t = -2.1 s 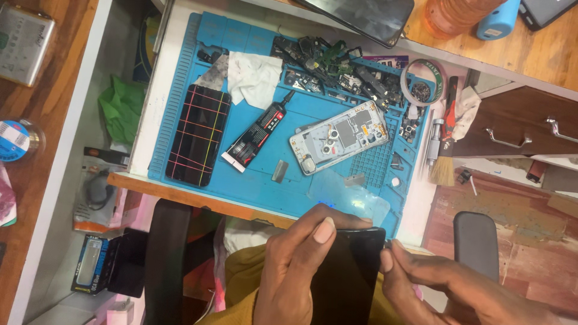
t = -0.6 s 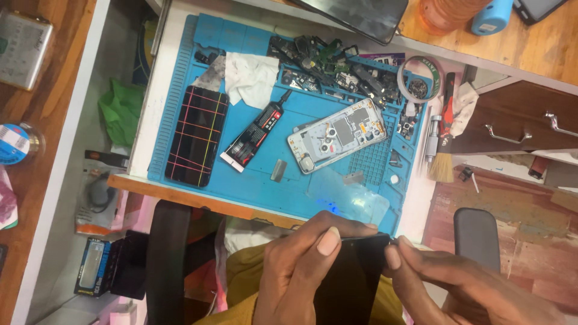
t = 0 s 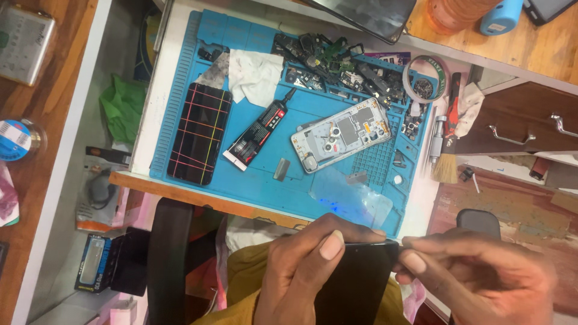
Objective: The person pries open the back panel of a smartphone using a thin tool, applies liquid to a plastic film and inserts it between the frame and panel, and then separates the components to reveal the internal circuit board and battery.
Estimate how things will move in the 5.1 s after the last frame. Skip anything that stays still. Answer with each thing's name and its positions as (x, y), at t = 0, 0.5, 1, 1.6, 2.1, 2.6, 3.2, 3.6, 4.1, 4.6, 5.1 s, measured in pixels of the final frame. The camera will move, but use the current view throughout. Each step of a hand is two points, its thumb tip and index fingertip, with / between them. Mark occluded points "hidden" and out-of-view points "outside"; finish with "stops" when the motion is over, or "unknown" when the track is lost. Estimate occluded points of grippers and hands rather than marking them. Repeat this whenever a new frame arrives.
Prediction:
black smartphone: (356, 284) (355, 282) (363, 292) (371, 300) (384, 306) (384, 305) (383, 295) (386, 298) (374, 296) (331, 275) (283, 263)
left hand: (331, 234)/(372, 243) (333, 232)/(370, 242) (336, 246)/(380, 259) (340, 266)/(381, 270) (344, 279)/(386, 285) (349, 275)/(387, 283) (358, 262)/(384, 265) (358, 267)/(386, 273) (343, 249)/(382, 264) (302, 215)/(338, 228) (330, 279)/(291, 222)
right hand: (413, 256)/(415, 243) (405, 255)/(414, 248) (422, 271)/(421, 262) (427, 284)/(427, 272) (439, 305)/(436, 290) (427, 293)/(426, 279) (420, 278)/(417, 270) (424, 275)/(427, 268) (426, 279)/(422, 272) (451, 206)/(451, 193) (363, 150)/(371, 133)

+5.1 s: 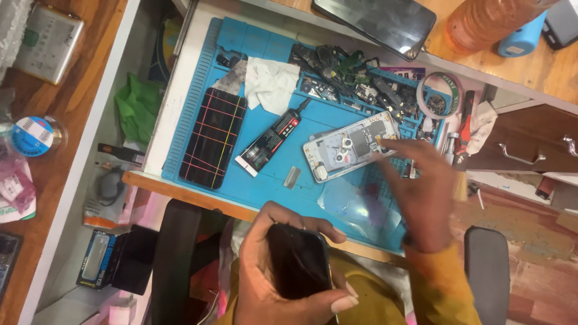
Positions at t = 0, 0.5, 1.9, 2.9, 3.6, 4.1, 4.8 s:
black smartphone: (301, 269) (271, 269) (300, 275) (300, 280) (325, 234) stops
left hand: (348, 288)/(307, 229) (284, 251)/(290, 227) (330, 269)/(317, 213) (350, 288)/(352, 251) (381, 207)/(345, 158) (379, 207)/(343, 166) (385, 209)/(347, 168)
right hand: (376, 160)/(384, 144) (355, 156)/(357, 140) (337, 282)/(332, 247) (349, 321)/(330, 284) (368, 245)/(360, 237) (365, 238)/(362, 195) (368, 244)/(367, 202)

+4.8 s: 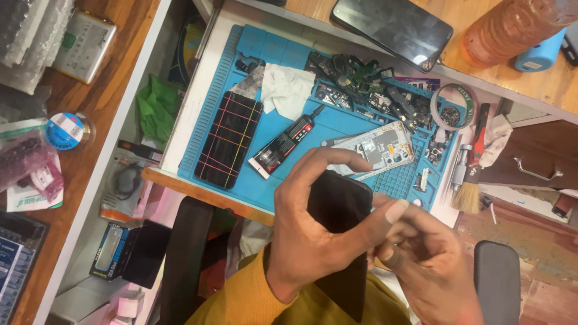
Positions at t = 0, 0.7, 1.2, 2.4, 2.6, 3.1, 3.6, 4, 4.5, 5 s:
black smartphone: (341, 237) (338, 238) (330, 245) (336, 258) (341, 262) (351, 267) (364, 269) (375, 269) stops
left hand: (398, 210)/(363, 171) (381, 202)/(364, 173) (340, 212)/(357, 178) (388, 236)/(349, 187) (386, 241)/(353, 190) (395, 261)/(372, 228) (407, 280)/(386, 222) (414, 277)/(396, 219) (410, 277)/(394, 222) (410, 271)/(391, 225)
right hand: (381, 249)/(380, 207) (382, 251)/(378, 229) (357, 262)/(345, 243) (376, 266)/(375, 258) (375, 267)/(373, 263) (449, 193)/(457, 185) (441, 184)/(442, 176) (446, 250)/(441, 231) (429, 248)/(428, 230) (418, 255)/(427, 230)

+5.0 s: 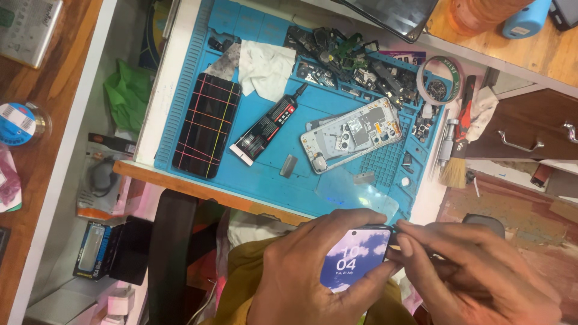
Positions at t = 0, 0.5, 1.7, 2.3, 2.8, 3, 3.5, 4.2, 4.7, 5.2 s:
black smartphone: (355, 264) (354, 263) (372, 288) (387, 292) (385, 289) (387, 295) (389, 298) (390, 304) (393, 299) (395, 290)
left hand: (396, 265)/(375, 217) (395, 262)/(376, 217) (415, 293)/(396, 245) (415, 292)/(404, 256) (420, 291)/(406, 252) (429, 302)/(410, 264) (416, 323)/(399, 303) (411, 297)/(394, 280) (421, 301)/(397, 273) (415, 295)/(405, 256)
right hand: (404, 243)/(413, 217) (405, 242)/(411, 219) (425, 262)/(425, 247) (425, 281)/(433, 263) (442, 279)/(438, 265) (440, 286)/(436, 274) (466, 323)/(454, 320) (439, 301)/(437, 278) (443, 301)/(431, 275) (457, 307)/(426, 270)

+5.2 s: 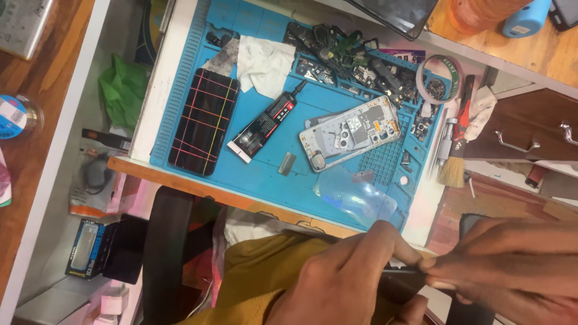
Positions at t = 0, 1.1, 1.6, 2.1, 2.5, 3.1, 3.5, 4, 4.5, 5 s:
black smartphone: (396, 289) (327, 265) (324, 263) (328, 263) (338, 263) (355, 255) (367, 255) (362, 258) (363, 259) (363, 271)
left hand: (417, 295)/(407, 255) (368, 259)/(357, 235) (371, 269)/(350, 231) (382, 262)/(356, 225) (383, 257)/(362, 213) (390, 256)/(376, 198) (401, 261)/(388, 201) (397, 262)/(385, 223) (400, 265)/(387, 224) (403, 271)/(387, 233)
right hand: (458, 307)/(428, 269) (377, 285)/(373, 272) (367, 280)/(366, 270) (375, 274)/(371, 266) (409, 233)/(398, 231) (412, 227)/(398, 207) (422, 234)/(397, 214) (421, 241)/(400, 224) (416, 239)/(399, 223) (423, 245)/(408, 228)

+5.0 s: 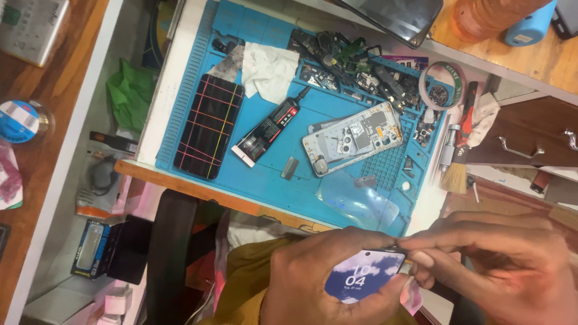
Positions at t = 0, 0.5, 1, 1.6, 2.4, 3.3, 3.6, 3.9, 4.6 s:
black smartphone: (363, 279) (375, 281) (374, 278) (351, 291) (336, 299) (320, 310) (317, 303) (321, 290) (337, 298)
clear plastic film: (358, 201) (358, 201) (358, 201) (358, 201) (352, 193) (378, 193) (413, 206) (446, 234) (438, 278)
left hand: (402, 279)/(386, 241) (412, 284)/(395, 241) (404, 279)/(389, 240) (387, 269)/(389, 250) (380, 285)/(381, 263) (378, 294)/(376, 274) (371, 279)/(375, 263) (369, 267)/(375, 245) (389, 271)/(392, 255)
right hand: (423, 253)/(408, 236) (435, 267)/(415, 235) (436, 268)/(409, 234) (414, 183)/(402, 162) (359, 196)/(375, 172) (384, 188)/(383, 171) (436, 197)/(421, 180) (453, 233)/(452, 190) (470, 291)/(461, 269)

